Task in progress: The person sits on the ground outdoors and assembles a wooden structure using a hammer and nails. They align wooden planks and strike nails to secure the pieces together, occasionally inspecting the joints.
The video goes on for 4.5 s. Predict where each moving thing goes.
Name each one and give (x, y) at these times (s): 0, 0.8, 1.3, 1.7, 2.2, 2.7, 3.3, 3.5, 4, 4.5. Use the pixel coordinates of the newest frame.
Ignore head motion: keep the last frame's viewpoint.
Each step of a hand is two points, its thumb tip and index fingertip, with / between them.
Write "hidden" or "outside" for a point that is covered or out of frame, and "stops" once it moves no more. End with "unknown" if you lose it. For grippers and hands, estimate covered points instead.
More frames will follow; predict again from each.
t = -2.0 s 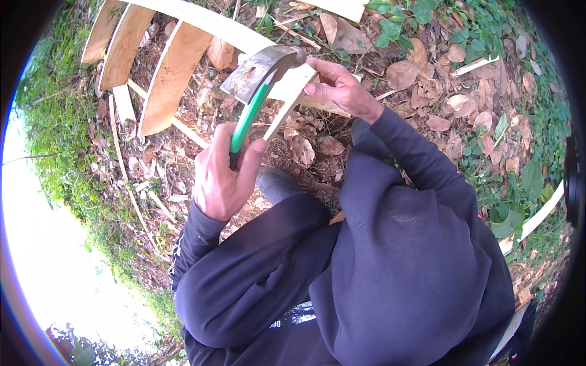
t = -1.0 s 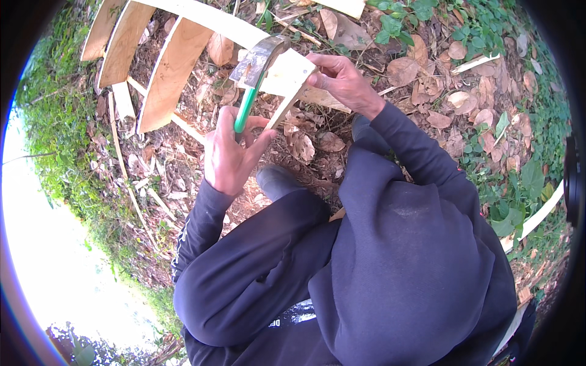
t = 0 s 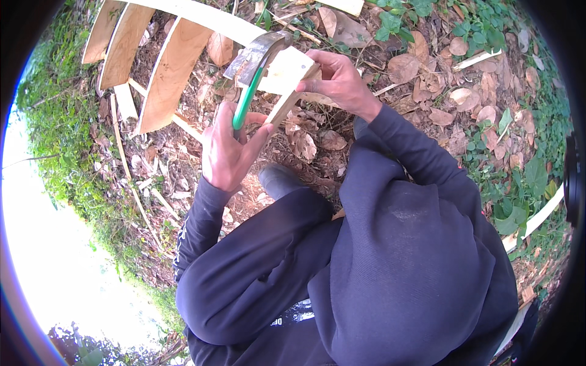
green-handled claw hammer: (245, 101) (254, 149) (243, 143) (246, 143) (246, 146) (234, 144) (208, 110) (224, 107) (236, 106) (242, 106)
short wooden plank: (279, 112) (282, 100) (268, 108) (273, 104) (276, 103) (266, 121) (260, 130) (260, 128) (265, 122) (267, 119)
curved wooden frame with slats: (172, 71) (157, 84) (157, 84) (157, 85) (162, 80) (165, 74) stops
left hand: (269, 130)/(249, 118) (247, 165)/(232, 162) (239, 162)/(224, 159) (241, 163)/(226, 160) (246, 163)/(229, 163) (245, 162)/(228, 159) (204, 144)/(202, 134) (217, 137)/(215, 124) (230, 132)/(226, 119) (237, 137)/(232, 124)
right hand: (298, 87)/(293, 70) (308, 56)/(292, 47) (294, 63)/(282, 51) (304, 70)/(295, 53) (301, 73)/(294, 57) (300, 71)/(293, 61) (282, 110)/(283, 27) (283, 104)/(281, 31) (286, 98)/(294, 47) (285, 96)/(291, 52)

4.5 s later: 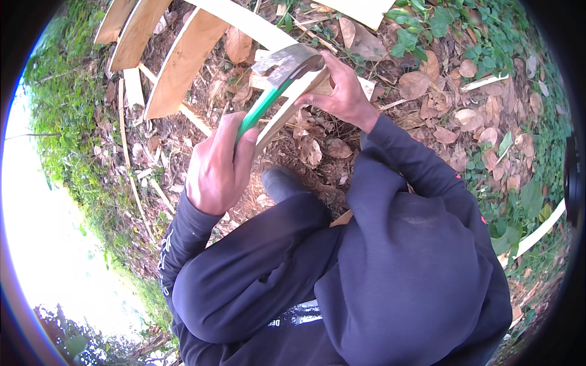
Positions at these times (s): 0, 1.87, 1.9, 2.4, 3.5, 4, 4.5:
green-handled claw hammer: (262, 105) (267, 114) (262, 109) (230, 114) (289, 82) (216, 84) (173, 130)
short wooden plank: (279, 121) (285, 115) (285, 117) (281, 119) (330, 77) (304, 102) (289, 133)
curved wooden frame with slats: (183, 62) (180, 66) (183, 65) (168, 78) (172, 88) (171, 92) (305, 34)
left hand: (253, 134)/(250, 121) (250, 137)/(247, 124) (254, 134)/(251, 122) (249, 141)/(240, 123) (267, 130)/(254, 123) (214, 122)/(211, 120) (179, 137)/(188, 134)
right hand: (299, 101)/(309, 58) (303, 98)/(305, 62) (303, 98)/(305, 61) (300, 103)/(304, 67) (305, 96)/(310, 57) (310, 95)/(314, 58) (350, 70)/(342, 48)

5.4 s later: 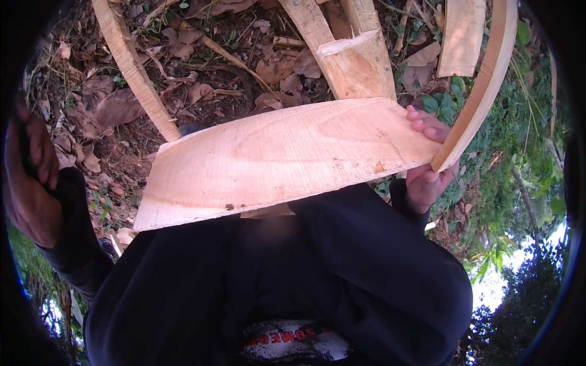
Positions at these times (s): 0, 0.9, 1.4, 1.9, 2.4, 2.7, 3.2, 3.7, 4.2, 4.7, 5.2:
green-handled claw hammer: hidden hidden (51, 141) (102, 143) (102, 143) (102, 143) (67, 183) hidden hidden hidden hidden
short wooden plank: (279, 160) (279, 95) stops
curved wooden frame with slats: (485, 82) (482, 93) (490, 98) hidden hidden hidden hidden hidden hidden hidden hidden
right hand: (434, 178)/(427, 124) (455, 170)/(458, 107) (460, 197)/(467, 134) unknown

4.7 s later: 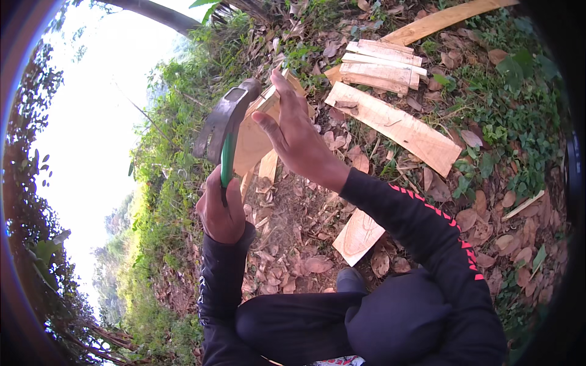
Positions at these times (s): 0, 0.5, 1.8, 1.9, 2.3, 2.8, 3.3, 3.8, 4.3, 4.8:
green-handled claw hammer: (227, 160) (209, 163) hidden hidden hidden hidden hidden (324, 231) stops
short wooden plank: (359, 236) (359, 236) (359, 236) (359, 236) (359, 236) (384, 217) (393, 216) (375, 224) (365, 229) (362, 229)
curved wooden frame with slats: (254, 142) (246, 145) (295, 125) (295, 128) (292, 126) (309, 126) (323, 123) (317, 160) (340, 173) (344, 172)
left hand: (231, 178)/(226, 167) (221, 183)/(220, 169) (352, 219)/(338, 196) (358, 221)/(344, 197) (368, 226)/(353, 200) (367, 230)/(352, 202) (364, 233)/(348, 203) (336, 253)/(336, 248) (331, 257)/(331, 252) (329, 253)/(329, 248)
right hand: (255, 121)/(280, 76) (256, 123)/(277, 83) (329, 175)/(333, 148) (327, 181)/(331, 154) (327, 155)/(330, 155) (346, 142)/(360, 153) (350, 153)/(361, 155) (385, 160)/(369, 152) (400, 187)/(385, 181) (404, 189)/(392, 178)

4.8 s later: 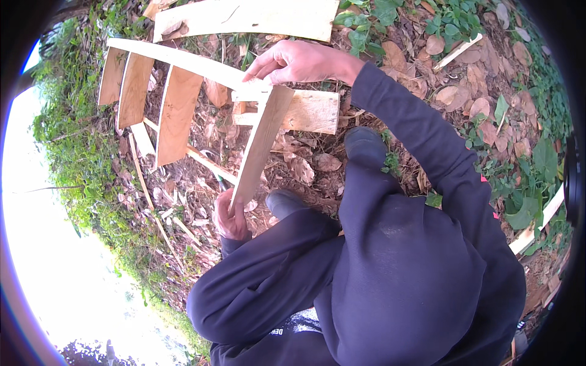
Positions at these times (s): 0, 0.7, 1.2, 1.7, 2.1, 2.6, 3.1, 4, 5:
right hand: (270, 82)/(246, 79) (273, 96)/(256, 76) (271, 96)/(253, 76) (271, 96)/(256, 77) (272, 92)/(259, 77) (275, 91)/(263, 79) (276, 87)/(264, 76) (275, 89)/(267, 80) (275, 98)/(257, 77)

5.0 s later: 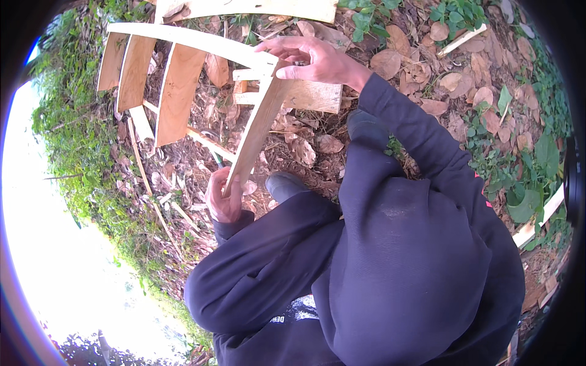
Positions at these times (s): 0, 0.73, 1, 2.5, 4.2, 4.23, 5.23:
short wooden plank: (257, 125) (256, 134) (254, 140) (260, 138) (264, 113) (266, 111) (263, 116)
curved wooden frame with slats: (179, 93) (263, 38) (260, 37) (255, 15) (172, 88) (173, 87) (183, 86)
left hand: (234, 177)/(231, 172) (244, 185)/(240, 166) (245, 190)/(244, 170) (248, 173)/(252, 158) (240, 178)/(247, 145) (241, 178)/(247, 145) (233, 174)/(237, 141)
right hand: (278, 74)/(261, 53) (298, 66)/(276, 43) (301, 70)/(278, 37) (302, 55)/(282, 13) (292, 46)/(284, 55) (291, 46)/(284, 56) (285, 55)/(276, 49)

